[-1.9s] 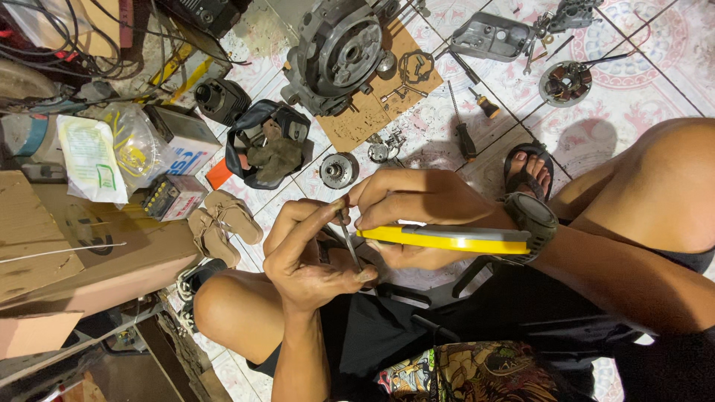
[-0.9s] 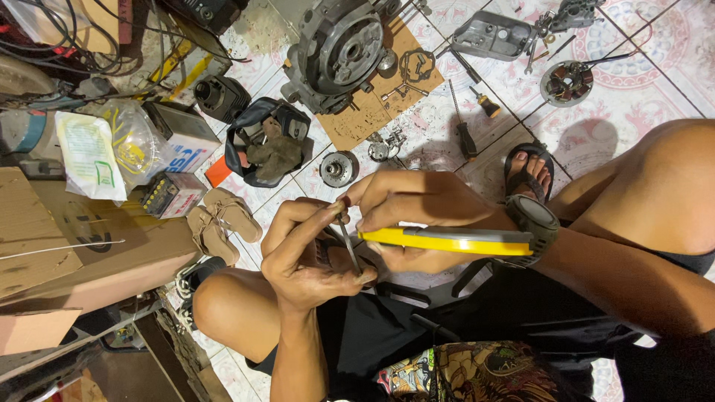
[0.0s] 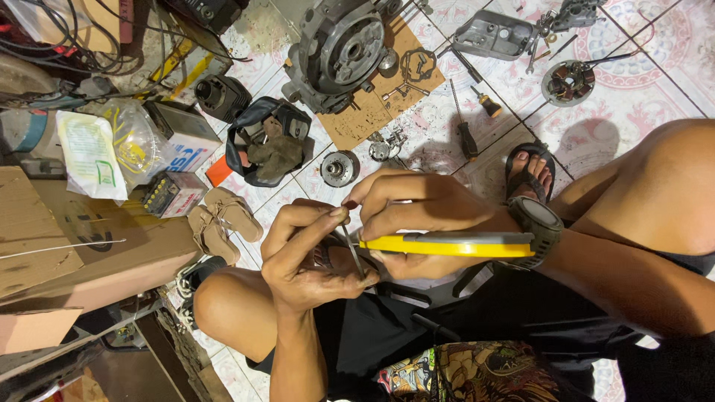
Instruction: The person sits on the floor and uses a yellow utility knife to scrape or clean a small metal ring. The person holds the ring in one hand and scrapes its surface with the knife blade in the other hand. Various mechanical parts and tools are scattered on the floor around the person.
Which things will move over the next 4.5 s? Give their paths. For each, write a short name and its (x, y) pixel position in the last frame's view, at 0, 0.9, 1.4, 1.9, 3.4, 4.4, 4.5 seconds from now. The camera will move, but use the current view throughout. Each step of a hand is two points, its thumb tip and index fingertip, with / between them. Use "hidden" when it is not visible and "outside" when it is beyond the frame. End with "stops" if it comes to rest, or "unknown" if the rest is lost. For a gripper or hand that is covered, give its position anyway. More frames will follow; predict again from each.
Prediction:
yellow and gray utility knife: (447, 245) (446, 228) (448, 230) (450, 244) (453, 246) (431, 254) (432, 254)
left hand: (375, 277)/(335, 213) (378, 277)/(346, 223) (371, 279)/(339, 223) (368, 281)/(335, 220) (367, 272)/(344, 216) (357, 270)/(340, 223) (358, 270)/(345, 221)
right hand: (375, 259)/(363, 239) (373, 247)/(363, 233) (375, 240)/(364, 231) (368, 255)/(361, 236) (390, 255)/(370, 234) (364, 246)/(357, 242) (365, 247)/(360, 243)

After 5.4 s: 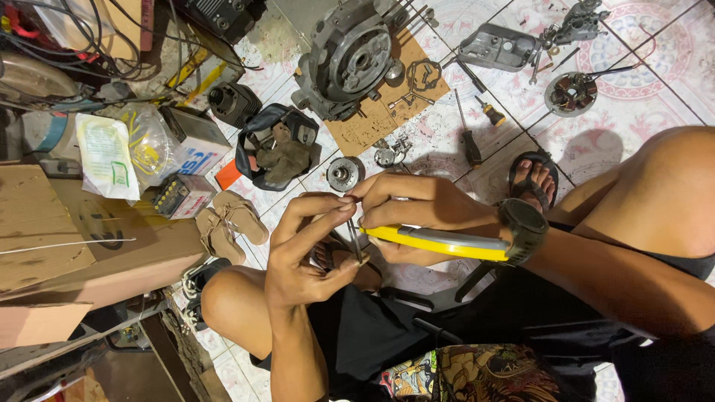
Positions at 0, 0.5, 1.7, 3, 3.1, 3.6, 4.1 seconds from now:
yellow and gray utility knife: (436, 241) (430, 227) stops
right hand: (368, 240)/(362, 232) (369, 231)/(365, 221) (373, 227)/(373, 220) (370, 230)/(369, 221) (368, 231)/(370, 222) (368, 229)/(368, 220) (373, 226)/(371, 215)

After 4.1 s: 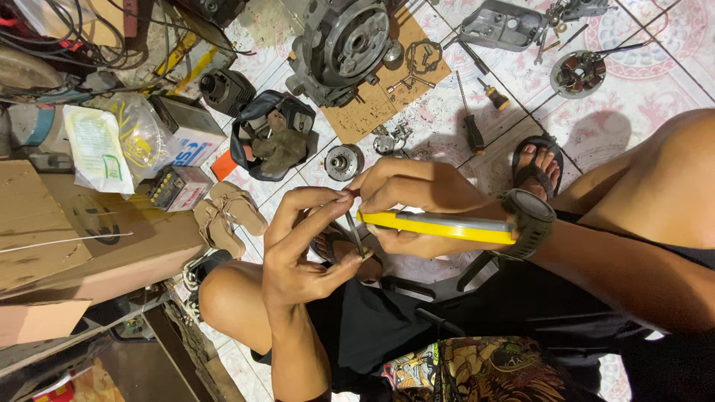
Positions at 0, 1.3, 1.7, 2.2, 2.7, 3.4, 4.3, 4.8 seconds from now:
yellow and gray utility knife: (438, 226) (445, 206) (449, 218) (449, 219) (454, 191) (449, 201) (463, 226) (468, 228)
small thin metal ring: (354, 231) (356, 222) (357, 225) (351, 219) (363, 208) (361, 205) (359, 209) (363, 214)
left hand: (360, 247)/(346, 204) (378, 244)/(346, 187) (381, 250)/(345, 191) (377, 243)/(344, 187) (385, 232)/(346, 185) (369, 234)/(347, 190) (368, 242)/(351, 191) (376, 245)/(349, 195)
right hand: (371, 225)/(369, 214) (375, 219)/(377, 206) (379, 224)/(378, 215) (379, 219)/(378, 210) (376, 195)/(382, 183) (369, 197)/(383, 185) (393, 217)/(392, 194) (394, 222)/(396, 197)

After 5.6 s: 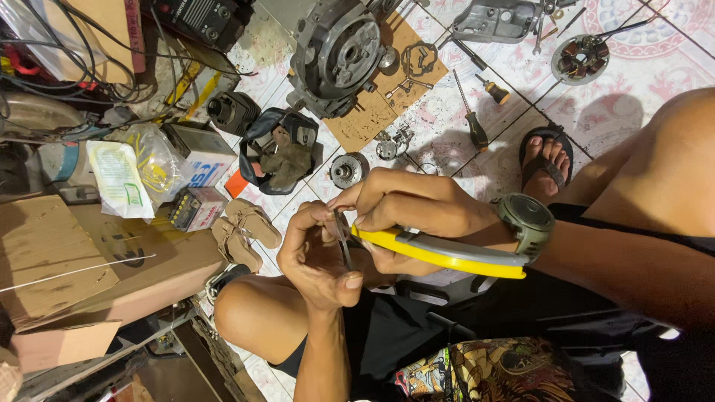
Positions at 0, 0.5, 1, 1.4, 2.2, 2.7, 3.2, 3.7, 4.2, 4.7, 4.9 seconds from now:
right hand: (364, 252)/(371, 231) (362, 250)/(369, 236) (368, 262)/(365, 240) (377, 253)/(369, 250) (379, 251)/(375, 249) (370, 265)/(372, 247) (375, 259)/(373, 245) (370, 260)/(368, 242) (370, 254)/(369, 238) (370, 243)/(370, 233) (369, 246)/(370, 236)

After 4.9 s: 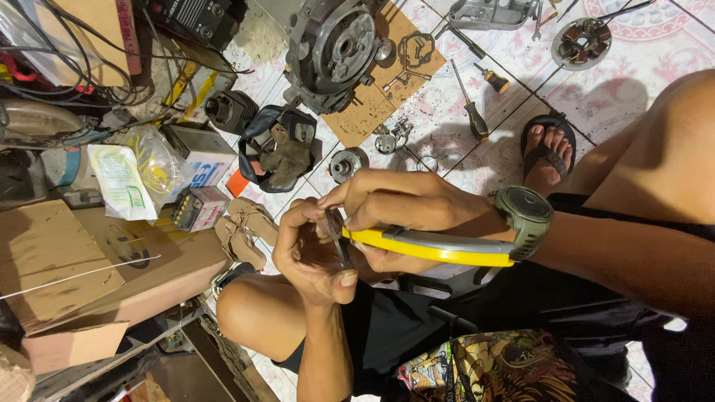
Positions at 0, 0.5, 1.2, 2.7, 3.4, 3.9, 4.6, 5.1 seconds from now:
yellow and gray utility knife: (430, 246) (429, 242) (422, 239) (433, 198) (426, 241) (427, 242) (428, 240) (426, 231)
small thin metal ring: (338, 237) (337, 234) (335, 225) (344, 214) stops
left hand: (348, 273)/(320, 217) (349, 269)/(323, 213) (347, 259)/(323, 209) (356, 251)/(333, 195) (347, 256)/(326, 203) (348, 258)/(326, 205) (349, 255)/(327, 205) (351, 250)/(328, 205)
right hand: (357, 245)/(358, 235) (361, 258)/(353, 229) (351, 235)/(354, 220) (351, 198)/(357, 188) (354, 241)/(350, 221) (356, 240)/(351, 222) (355, 238)/(355, 217) (353, 229)/(353, 209)

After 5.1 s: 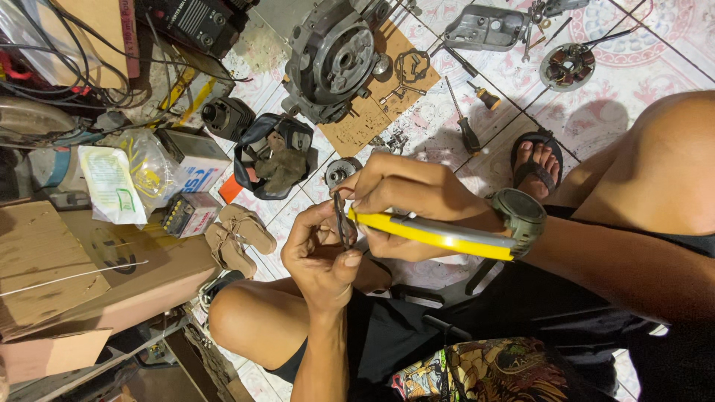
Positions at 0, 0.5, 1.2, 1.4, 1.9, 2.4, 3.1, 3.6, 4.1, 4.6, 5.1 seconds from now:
yellow and gray utility knife: (432, 232) (434, 235) (432, 231) (434, 221) (443, 199) (435, 211) (430, 229) (432, 240) stops
small thin metal ring: (344, 221) (346, 218) (347, 216) (349, 215) (349, 216) (348, 232) (339, 239) (338, 243) stops
left hand: (355, 252)/(331, 208) (357, 250)/(333, 208) (358, 246)/(334, 210) (361, 243)/(335, 210) (359, 250)/(342, 205) (370, 269)/(334, 198) (354, 275)/(331, 202) (355, 280)/(330, 207) stops
right hand: (362, 229)/(362, 210) (366, 232)/(366, 212) (362, 232)/(363, 207) (356, 208)/(369, 200) (360, 197)/(370, 192) (358, 215)/(364, 201) (353, 225)/(351, 212) (356, 242)/(355, 221) (369, 237)/(357, 220) (362, 243)/(356, 225) (359, 249)/(358, 226)

